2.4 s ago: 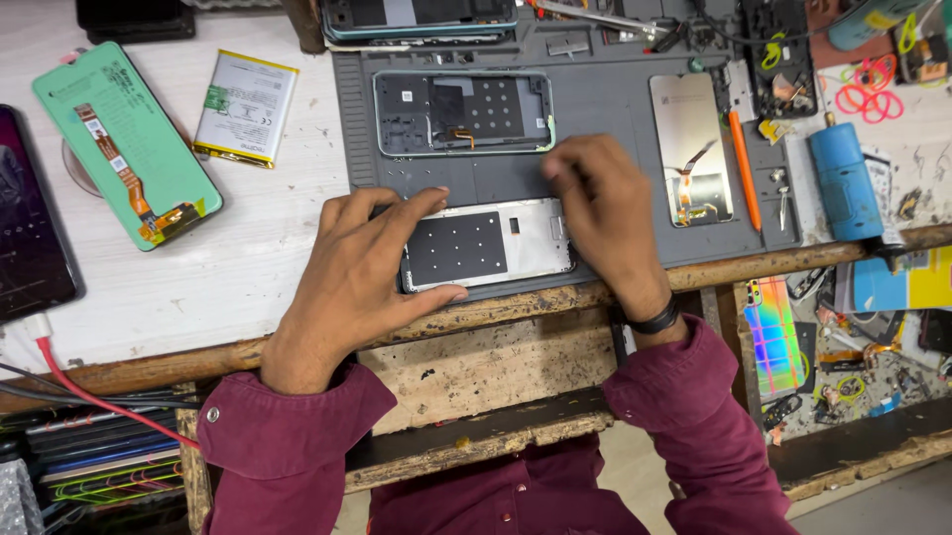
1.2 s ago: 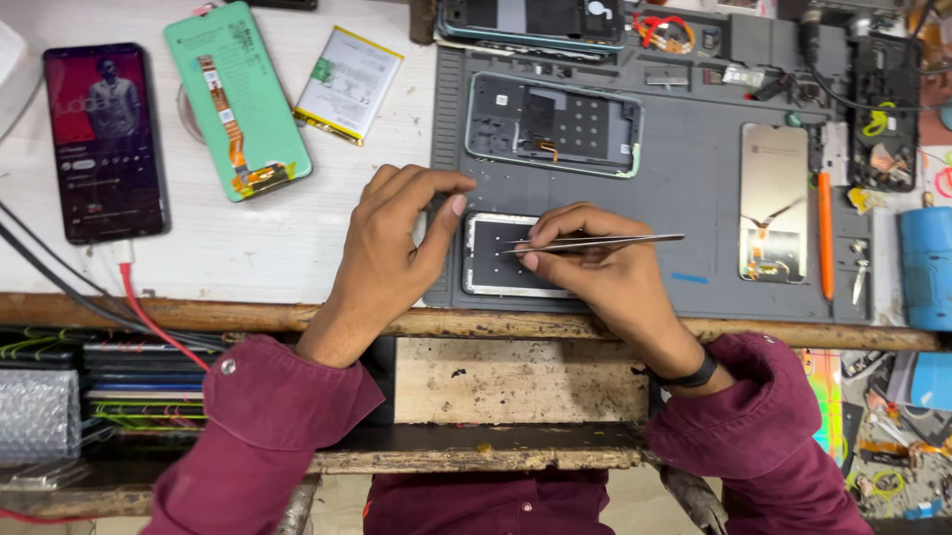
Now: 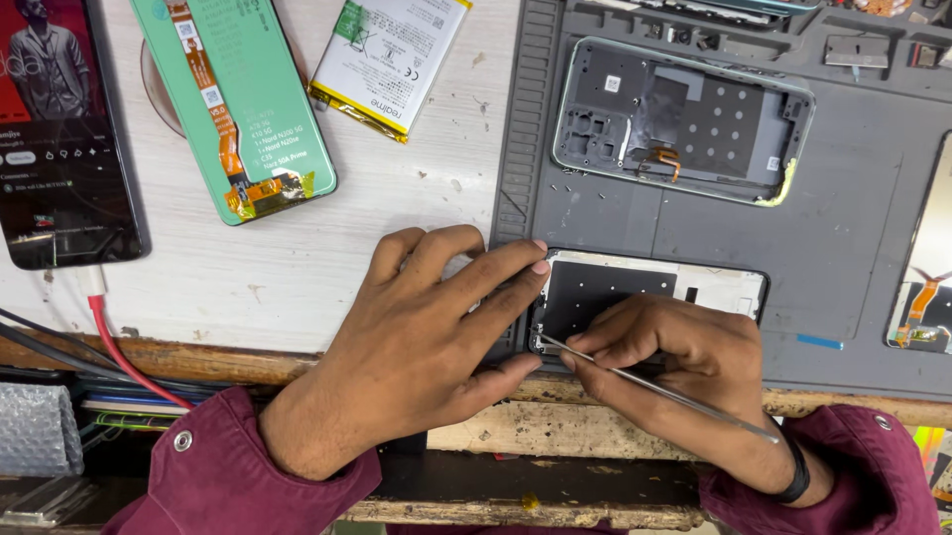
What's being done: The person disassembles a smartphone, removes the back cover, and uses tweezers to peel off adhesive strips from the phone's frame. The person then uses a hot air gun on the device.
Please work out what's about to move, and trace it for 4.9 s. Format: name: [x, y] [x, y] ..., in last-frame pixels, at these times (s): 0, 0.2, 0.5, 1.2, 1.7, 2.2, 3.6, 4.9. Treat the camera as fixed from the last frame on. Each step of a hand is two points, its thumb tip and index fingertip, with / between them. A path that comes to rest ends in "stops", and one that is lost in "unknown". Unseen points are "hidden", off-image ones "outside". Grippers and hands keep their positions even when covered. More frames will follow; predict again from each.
metal tweezers: [657, 389] [659, 391] [662, 396] [673, 371] [578, 316] [618, 329] hidden [739, 274]
left hand: [529, 373]/[532, 275] [529, 371]/[533, 276] [524, 376]/[532, 279] [531, 348]/[537, 326] [533, 320]/[507, 294] [540, 377]/[542, 296] [553, 344]/[540, 304] [560, 347]/[539, 309]
right hand: [586, 361]/[611, 361] [584, 358]/[610, 359] [584, 368]/[615, 371] [638, 382]/[653, 344] [636, 350]/[600, 309] [607, 367]/[573, 320] [592, 388]/[561, 347] [701, 400]/[676, 378]

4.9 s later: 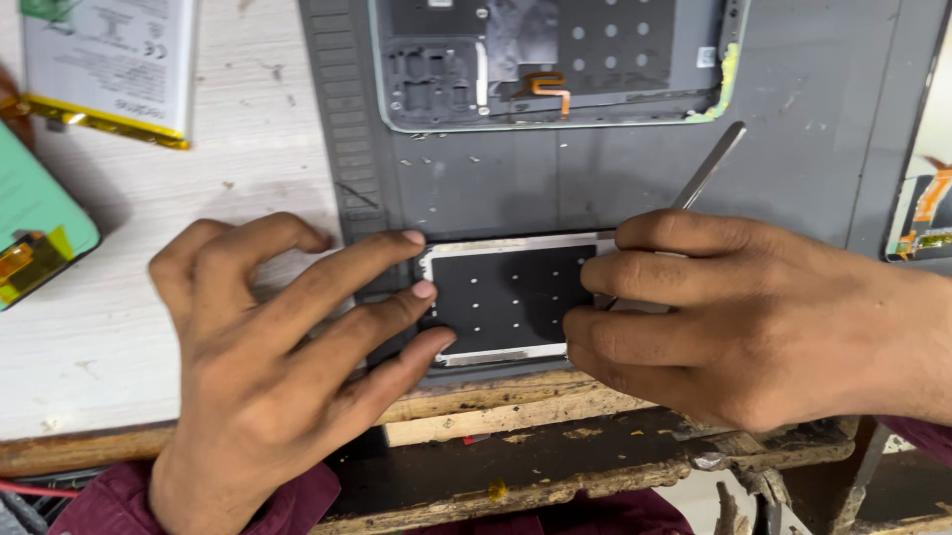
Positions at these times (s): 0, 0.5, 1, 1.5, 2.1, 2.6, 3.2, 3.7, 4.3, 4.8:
phone frame with white and black panel: [553, 294] [551, 297] [540, 297] [553, 299] [511, 293] [511, 293] [511, 293] [549, 282] [557, 288] [523, 288]
metal tweezers: [677, 211] [758, 211] [751, 223] [844, 218] [437, 450] [485, 407] [536, 362] [435, 342] [529, 293] [624, 243]
left hand: [444, 350]/[409, 309] [433, 351]/[389, 311] [418, 345]/[379, 308] [422, 349]/[399, 310] [400, 468]/[387, 455] [317, 430]/[254, 403] [340, 372]/[342, 348] [373, 358]/[404, 318] [401, 352]/[412, 322] [441, 354]/[424, 316]
right hand: [634, 382]/[599, 361] [705, 372]/[677, 345] [770, 376]/[766, 359] [746, 376]/[701, 337] [479, 463]/[444, 434] unknown

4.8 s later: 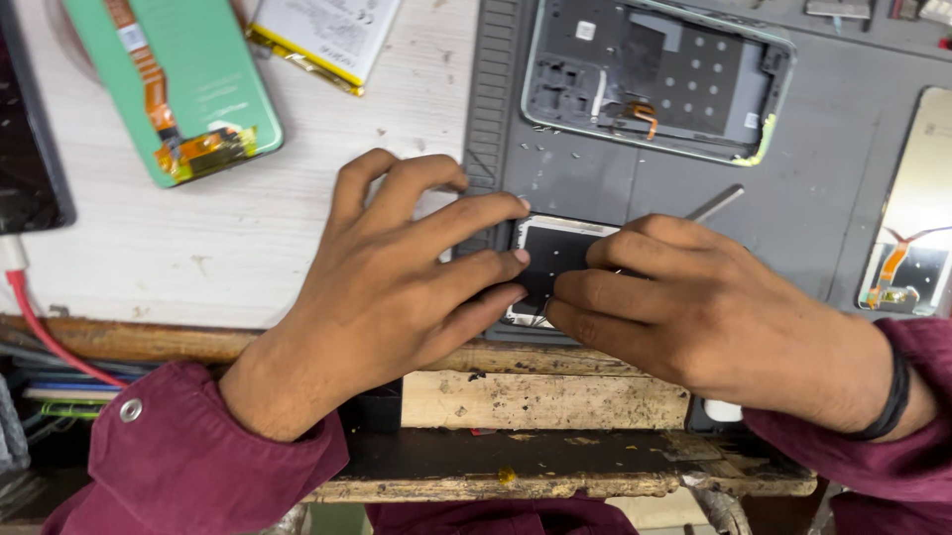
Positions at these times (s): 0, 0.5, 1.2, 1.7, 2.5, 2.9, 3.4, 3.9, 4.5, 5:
phone frame with white and black panel: [580, 267] [630, 281] [633, 279] [645, 282] [646, 284] [646, 284] [656, 293] [778, 291] [629, 329] [631, 352]
metal tweezers: [677, 226] hidden hidden [837, 283] [576, 394] [658, 394] [917, 420] [916, 421] [750, 442] [655, 439]
left hand: [516, 304]/[508, 270] [525, 303]/[514, 274] [528, 304]/[514, 275] [541, 299]/[530, 269] [559, 408]/[549, 379] [551, 402]/[519, 385] [620, 366]/[655, 263] [750, 320]/[763, 223] [514, 427]/[494, 254] [540, 465]/[538, 301]
right hand: [603, 345]/[562, 310] [648, 357]/[607, 318] [630, 364]/[585, 324] [713, 361]/[668, 315] [597, 426]/[622, 401] [642, 406]/[640, 388] [869, 361]/[894, 374] [877, 372]/[904, 374] [687, 373]/[727, 386] [618, 365]/[659, 389]

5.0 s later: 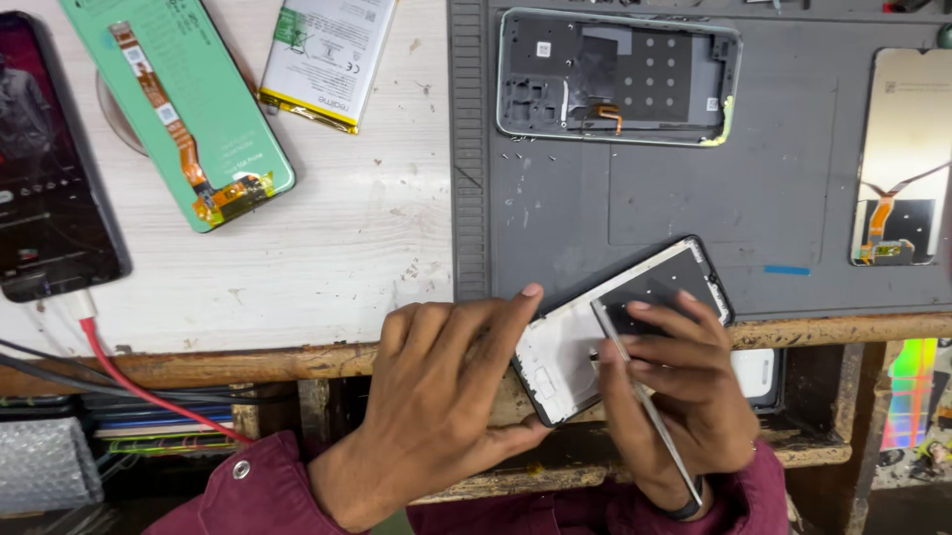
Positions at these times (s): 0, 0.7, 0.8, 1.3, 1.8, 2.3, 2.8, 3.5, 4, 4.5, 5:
phone frame with white and black panel: [617, 327] [619, 318] [620, 315] [623, 307] [622, 304] [620, 304] [619, 302] [615, 306] [613, 307] [616, 306] [616, 301]
metal tweezers: [649, 404] [639, 394] [636, 391] [635, 382] [592, 418] [594, 410] [615, 403] [602, 407] [597, 410] [602, 426] [598, 423]
left hand: [551, 445]/[520, 291] [574, 429]/[524, 306] [572, 428]/[522, 306] [577, 421]/[522, 306] [573, 423]/[520, 304] [572, 423]/[516, 297] [571, 423]/[515, 295] [574, 425]/[514, 296] [566, 437]/[510, 296] [564, 433]/[512, 297] [567, 428]/[514, 295]
right hand: [608, 341]/[645, 357] [591, 344]/[627, 367] [590, 344]/[627, 369] [598, 328]/[632, 352] [555, 353]/[590, 380] [560, 349]/[594, 376] [550, 352]/[583, 376] [550, 359]/[583, 382] [544, 368]/[578, 392] [546, 388]/[581, 401] [544, 387]/[579, 397]

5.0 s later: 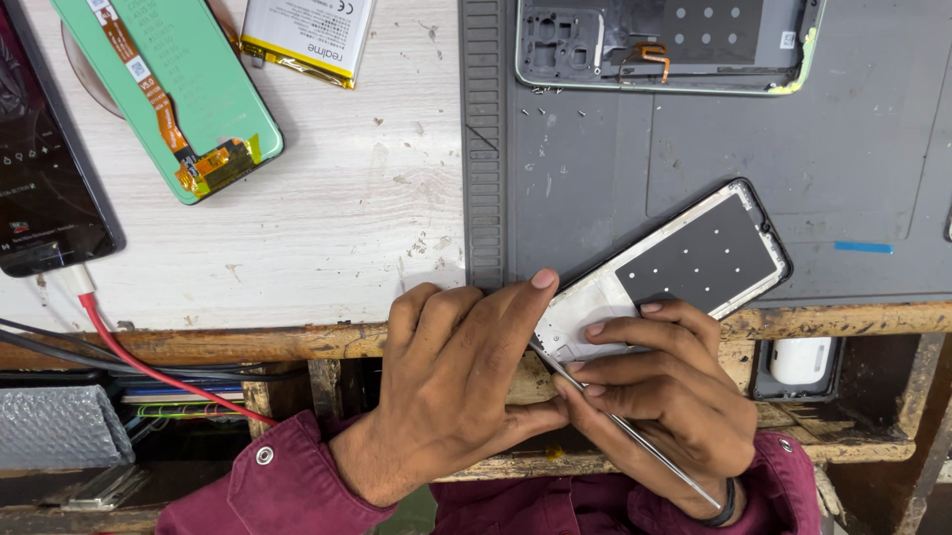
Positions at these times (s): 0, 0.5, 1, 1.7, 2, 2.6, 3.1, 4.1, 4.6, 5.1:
phone frame with white and black panel: [656, 288] [655, 289] [656, 291] [661, 297] [660, 296] [659, 294] [654, 300] [621, 314] [641, 328] [632, 358]
metal tweezers: [625, 425] [628, 425] [619, 421] [615, 433] [618, 432] [621, 431] [608, 430] [654, 371] [612, 350] [610, 346]
left hand: [588, 423]/[538, 278] [586, 424]/[538, 281] [592, 424]/[541, 284] [596, 433]/[547, 284] [592, 440]/[548, 285] [598, 427]/[541, 284] [590, 436]/[540, 286] [573, 441]/[521, 287] [526, 364]/[521, 331] [544, 349]/[543, 328]
right hand: [566, 379]/[605, 394] [566, 376]/[606, 396] [555, 369]/[594, 386] [555, 369]/[595, 395] [553, 374]/[595, 395] [554, 375]/[599, 393] [550, 378]/[587, 393] [571, 351]/[576, 335] [542, 361]/[550, 333] [546, 368]/[565, 326]

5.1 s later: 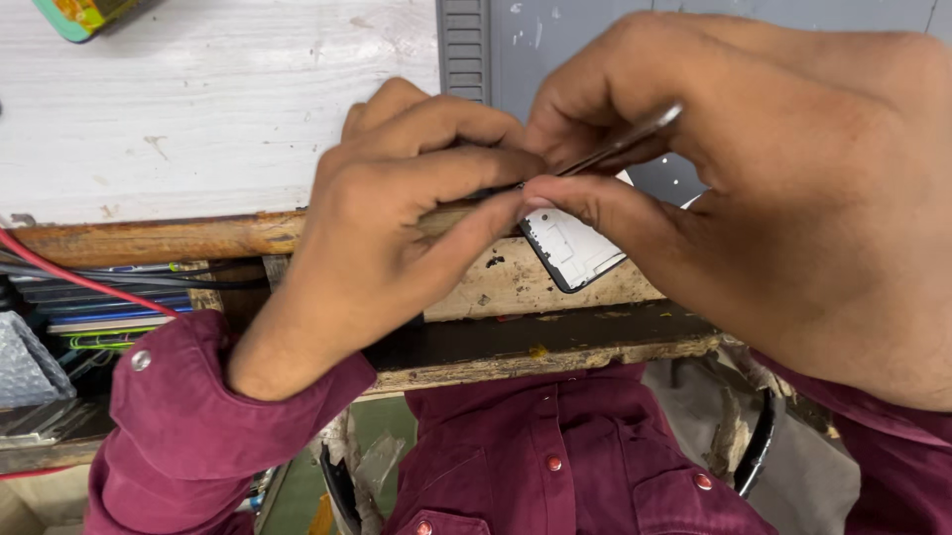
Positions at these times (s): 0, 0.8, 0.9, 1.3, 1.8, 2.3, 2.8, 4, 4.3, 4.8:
phone frame with white and black panel: [625, 208] [626, 191] [637, 187] [641, 180] [638, 183] [652, 170] [644, 168] [656, 169] [656, 169] [664, 170]
metal tweezers: [610, 149] [572, 174] [554, 172] [570, 176] [574, 181] [656, 177] [734, 169] [691, 145] stops
left hand: [525, 209]/[524, 181] [512, 207]/[511, 181] [514, 201]/[504, 181] [514, 207]/[512, 180] [517, 204]/[508, 183] [517, 229]/[520, 173] [514, 217]/[515, 170] [461, 179]/[474, 180] [393, 146]/[376, 139] [519, 204]/[501, 190]
right hand: [532, 192]/[557, 124] [532, 213]/[536, 149] [519, 210]/[527, 148] [534, 231]/[529, 168] [527, 212]/[532, 140] [581, 197]/[584, 167] [654, 171]/[674, 148] [613, 158]/[635, 128] stops

